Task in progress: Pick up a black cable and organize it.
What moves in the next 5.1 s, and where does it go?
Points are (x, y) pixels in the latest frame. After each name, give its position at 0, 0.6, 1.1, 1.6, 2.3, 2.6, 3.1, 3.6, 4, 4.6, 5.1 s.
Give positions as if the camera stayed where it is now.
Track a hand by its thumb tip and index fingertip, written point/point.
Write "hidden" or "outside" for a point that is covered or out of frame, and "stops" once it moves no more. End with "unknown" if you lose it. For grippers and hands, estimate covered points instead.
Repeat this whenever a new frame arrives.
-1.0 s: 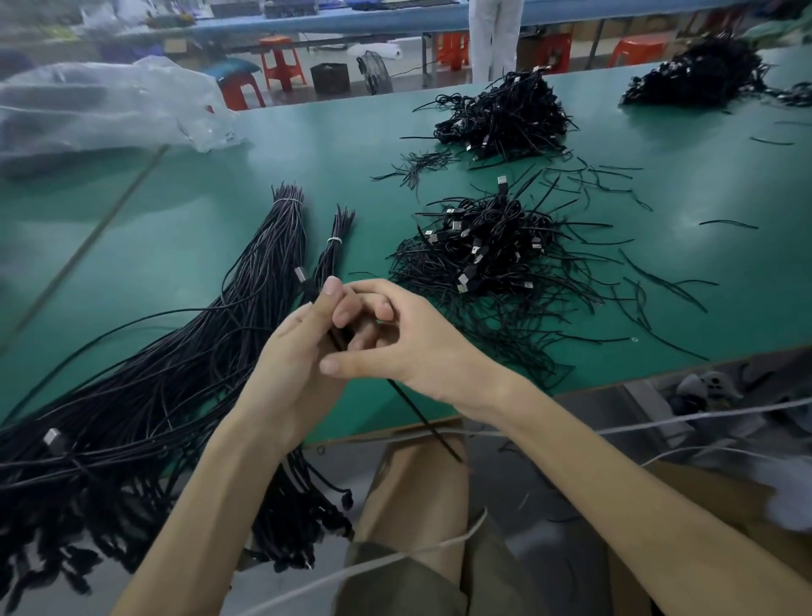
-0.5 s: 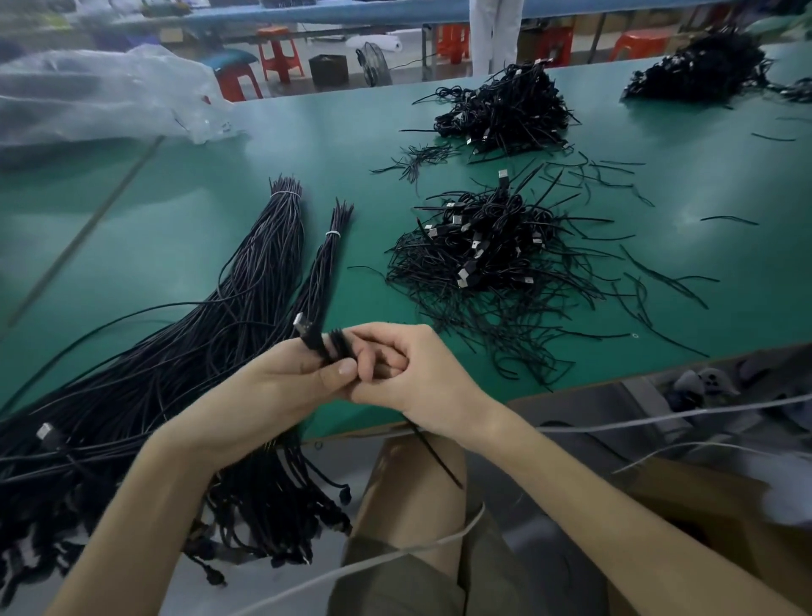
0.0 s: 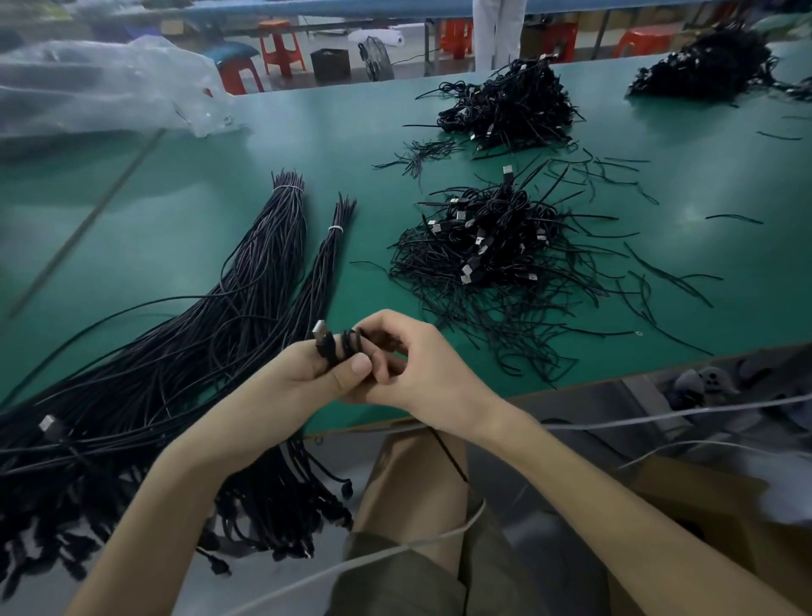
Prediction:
black USB cable: (348, 344) (360, 347) (348, 356) (355, 372) (347, 314) (348, 315) (368, 308) (379, 311) (389, 312) (394, 323) (411, 352)
black twist tie: hidden hidden hidden hidden hidden hidden (432, 301) (399, 320) (383, 321) (383, 328) (393, 346)
left hand: (370, 356)/(387, 378) (367, 361)/(374, 374) (381, 359)/(350, 388) (383, 377)/(361, 396) (334, 314)/(343, 348) (335, 317)/(344, 348) (353, 312)/(365, 341) (366, 309)/(377, 343) (373, 308)/(377, 346) (375, 320)/(370, 355) (396, 343)/(380, 382)
right hand: (356, 387)/(352, 345) (361, 387)/(357, 349) (378, 374)/(368, 378) (407, 376)/(383, 385) (466, 330)/(478, 324) (471, 320)/(481, 323) (443, 290)/(442, 306) (408, 312)/(409, 320) (399, 326)/(402, 333) (398, 345)/(405, 343) (386, 377)/(377, 318)

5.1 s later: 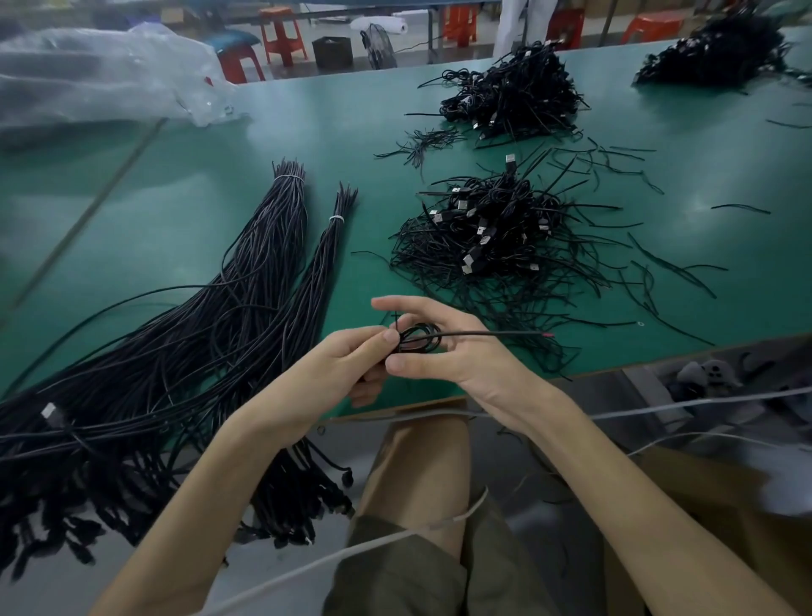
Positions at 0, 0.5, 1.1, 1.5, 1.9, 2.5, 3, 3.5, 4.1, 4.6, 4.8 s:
black USB cable: (411, 339) (399, 317) (395, 323) (397, 327) (404, 287) (404, 312) (376, 338) (389, 321) (380, 292) (425, 249) (537, 140)
black twist tie: (393, 333) (394, 330) (401, 319) (401, 321) (402, 303) (407, 324) (383, 331) (396, 319) (399, 299) (433, 252) (530, 147)
left hand: (397, 330)/(380, 368) (382, 311)/(384, 349) (375, 337)/(383, 316) (402, 325)/(411, 262) (405, 278)/(385, 328) (405, 310)/(388, 322) (387, 305)/(344, 362) (383, 340)/(409, 253) (398, 288)/(369, 323) (410, 232)/(398, 288) (400, 267)/(396, 292)
right hand: (386, 364)/(377, 305) (402, 329)/(406, 339) (414, 316)/(417, 327) (412, 325)/(417, 336) (416, 302)/(423, 321) (411, 323)/(406, 327) (410, 329)/(401, 338) (408, 313)/(419, 335) (416, 300)/(415, 314) (442, 251)/(443, 268) (525, 159)/(510, 173)

